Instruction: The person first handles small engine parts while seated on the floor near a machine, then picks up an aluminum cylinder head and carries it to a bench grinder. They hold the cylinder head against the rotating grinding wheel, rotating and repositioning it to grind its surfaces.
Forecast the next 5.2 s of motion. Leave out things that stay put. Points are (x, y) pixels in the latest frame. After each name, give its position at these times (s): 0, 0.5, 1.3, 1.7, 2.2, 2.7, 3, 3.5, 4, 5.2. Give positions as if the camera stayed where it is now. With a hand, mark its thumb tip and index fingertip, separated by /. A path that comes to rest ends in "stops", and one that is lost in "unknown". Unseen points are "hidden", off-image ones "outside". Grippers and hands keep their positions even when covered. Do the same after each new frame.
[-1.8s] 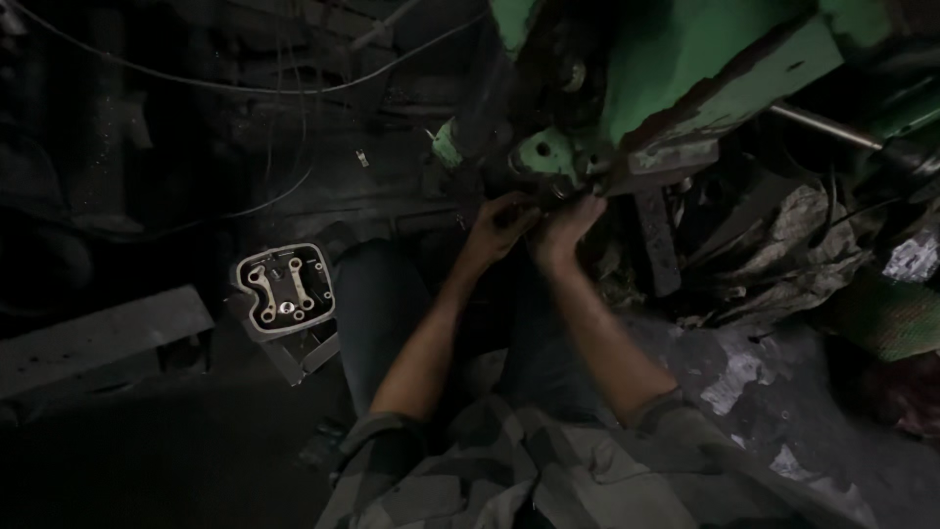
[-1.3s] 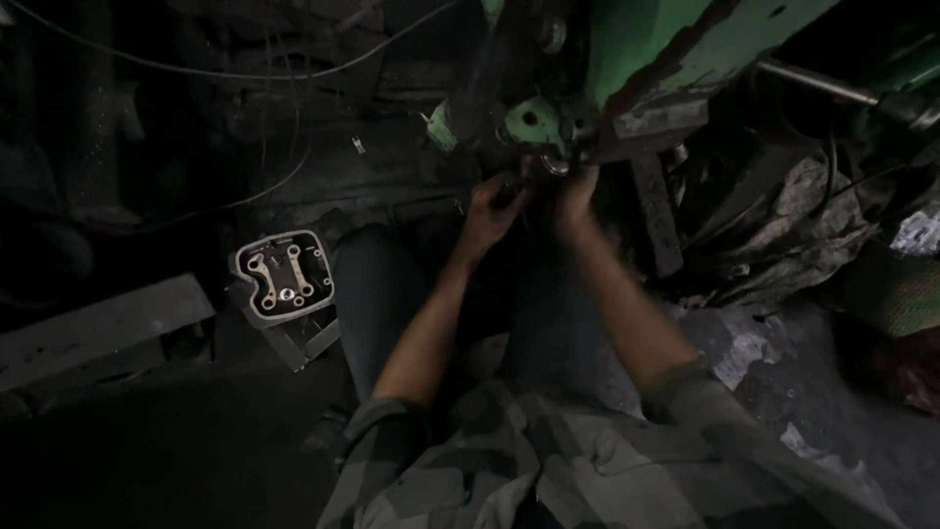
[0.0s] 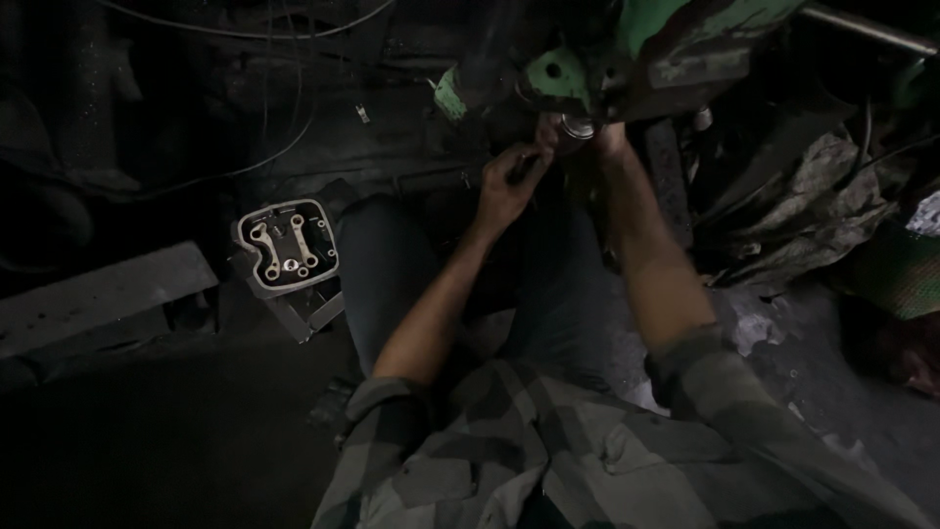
steel chuck key: (521, 168) (457, 157) (468, 159) (471, 159) (472, 160) (474, 163) (472, 167) (469, 169) (467, 172) (501, 188)
dark cylindrical drill chuck: (573, 143) (562, 137) (568, 131) (577, 138) (568, 140) (564, 138) (571, 140) (569, 140) (558, 142) (545, 137)
left hand: (549, 158)/(545, 147) (442, 114)/(455, 109) (464, 114)/(479, 111) (468, 113)/(483, 121) (469, 121)/(481, 126) (463, 120)/(484, 117) (477, 122)/(488, 130) (472, 122)/(484, 120) (445, 138)/(459, 142) (496, 195)/(496, 181)
right hand: (589, 63)/(547, 121) (608, 114)/(613, 104) (618, 116)/(604, 59) (637, 57)/(544, 82) (636, 91)/(593, 70) (602, 87)/(617, 70) (639, 56)/(532, 90) (632, 78)/(548, 81) (581, 110)/(572, 84) (523, 208)/(523, 189)

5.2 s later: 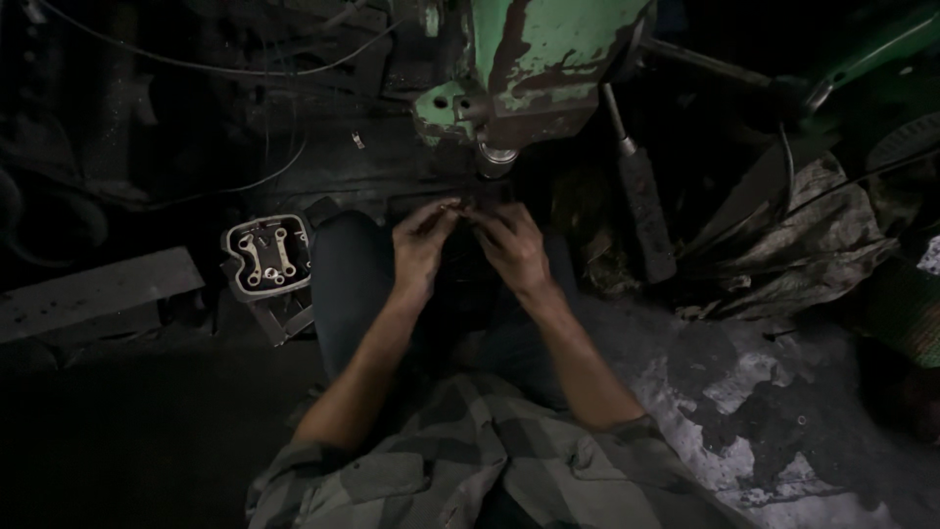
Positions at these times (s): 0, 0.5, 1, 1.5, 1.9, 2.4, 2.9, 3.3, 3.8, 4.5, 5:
steel chuck key: (458, 209) (474, 195) (455, 180) (460, 183) (453, 177) (450, 181) (479, 216) (500, 241) (480, 250) (442, 188) (440, 196)
dark cylindrical drill chuck: (495, 165) (495, 165) (493, 178) (490, 175) (488, 175) (483, 173) (486, 165) (488, 158) (490, 158) (486, 166) (472, 181)
left hand: (454, 214)/(456, 202) (462, 194)/(463, 183) (429, 162)/(432, 156) (439, 165)/(441, 159) (425, 154)/(430, 153) (241, 167)/(259, 114) (335, 143)/(349, 89) (393, 131)/(398, 124) (488, 92)/(504, 97) (460, 203)/(451, 184) (426, 206)/(409, 178)
right hand: (479, 227)/(474, 209) (492, 209)/(494, 193) (467, 201)/(529, 137) (461, 191)/(526, 138) (457, 188)/(518, 141) (466, 186)/(507, 140) (458, 195)/(509, 132) (497, 260)/(496, 227) (500, 260)/(496, 237) (475, 213)/(465, 182) (455, 174)/(502, 151)

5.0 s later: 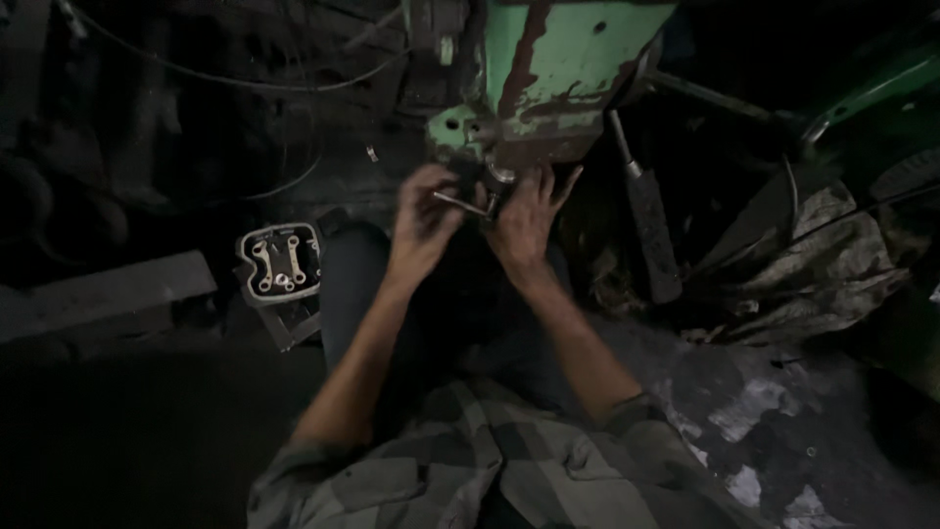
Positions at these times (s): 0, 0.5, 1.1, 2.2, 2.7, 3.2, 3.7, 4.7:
aluminum cylinder head: (279, 264) (279, 264) (279, 264) (279, 264) (279, 264) (279, 264) (263, 228) (193, 219)
dark cylindrical drill chuck: (495, 191) (494, 185) (496, 183) (502, 91) stops
left hand: (451, 213)/(436, 187) (346, 156)/(361, 86) (272, 217)/(256, 135) unknown
right hand: (479, 184)/(525, 163) (476, 182)/(518, 152) (479, 178)/(518, 150) (433, 269)/(440, 247) (469, 292)/(467, 277) (463, 307)/(464, 291) (467, 284)/(468, 270) (474, 276)/(465, 268)

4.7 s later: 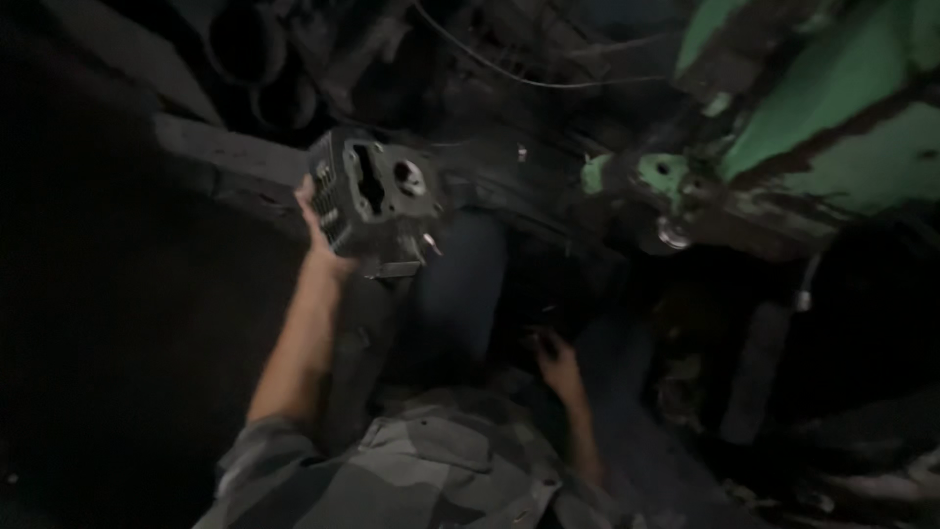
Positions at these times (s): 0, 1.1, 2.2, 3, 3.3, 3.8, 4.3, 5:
aluminum cylinder head: (373, 195) (563, 358) (564, 309) (594, 268) (598, 270) (592, 272) (591, 274) (604, 265)
left hand: (322, 171)/(367, 159) (500, 298)/(505, 294) (537, 237)/(551, 252) (574, 203)/(607, 227) (571, 198)/(603, 227) (559, 198)/(592, 224) (562, 203)/(595, 233) (577, 190)/(601, 218)
right hand: (535, 336)/(531, 324) (629, 406)/(603, 364) (632, 307)/(597, 297) (659, 269)/(639, 256) (660, 279)/(643, 265) (659, 293)/(642, 280) (649, 288)/(629, 276) (678, 292)/(659, 273)

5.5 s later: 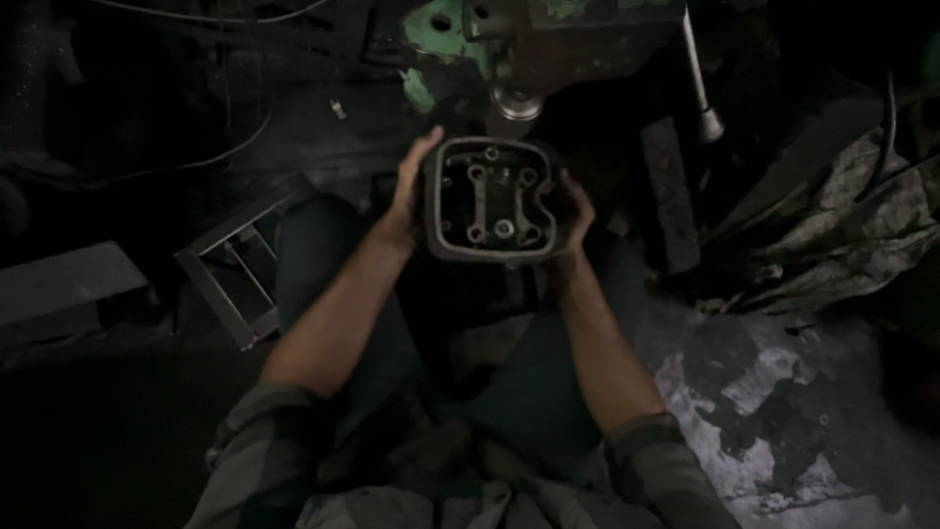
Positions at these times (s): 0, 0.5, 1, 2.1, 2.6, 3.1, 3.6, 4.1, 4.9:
left hand: (435, 129)/(468, 152) (438, 136)/(479, 158) (441, 140)/(477, 161) (447, 140)/(475, 165) (441, 142)/(470, 161) (452, 140)/(468, 154) (437, 155)/(465, 151) (448, 141)/(466, 159) (455, 140)/(480, 158)
right hand: (569, 176)/(544, 166) (577, 182)/(546, 169) (575, 191)/(531, 187) (578, 181)/(533, 177) (574, 178)/(528, 176) (574, 171)/(532, 164) (567, 160)/(556, 146) (572, 173)/(536, 166) (578, 173)/(553, 161)

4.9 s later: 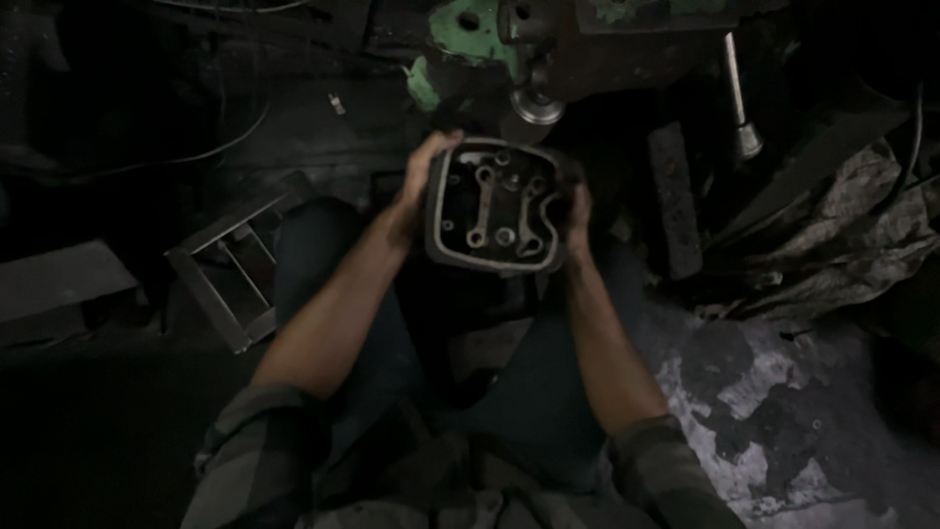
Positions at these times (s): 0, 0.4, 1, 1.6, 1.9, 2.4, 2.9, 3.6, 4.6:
aluminum cylinder head: (496, 207) (496, 208) (498, 220) (499, 219) (498, 220) (488, 273) (474, 272) (476, 159) (487, 160)
left hand: (455, 129)/(480, 150) (458, 132)/(476, 151) (461, 139)/(479, 165) (453, 144)/(478, 162) (459, 147)/(478, 171) (449, 220)/(475, 225) (413, 223)/(444, 223) (413, 91)/(464, 94) (412, 102)/(450, 108)
right hand: (581, 167)/(554, 155) (581, 180)/(542, 169) (580, 195)/(538, 186) (579, 187)/(544, 185) (576, 186)/(543, 182) (540, 240)/(509, 231) (529, 256)/(516, 218) (552, 102)/(514, 88) (577, 123)/(565, 95)

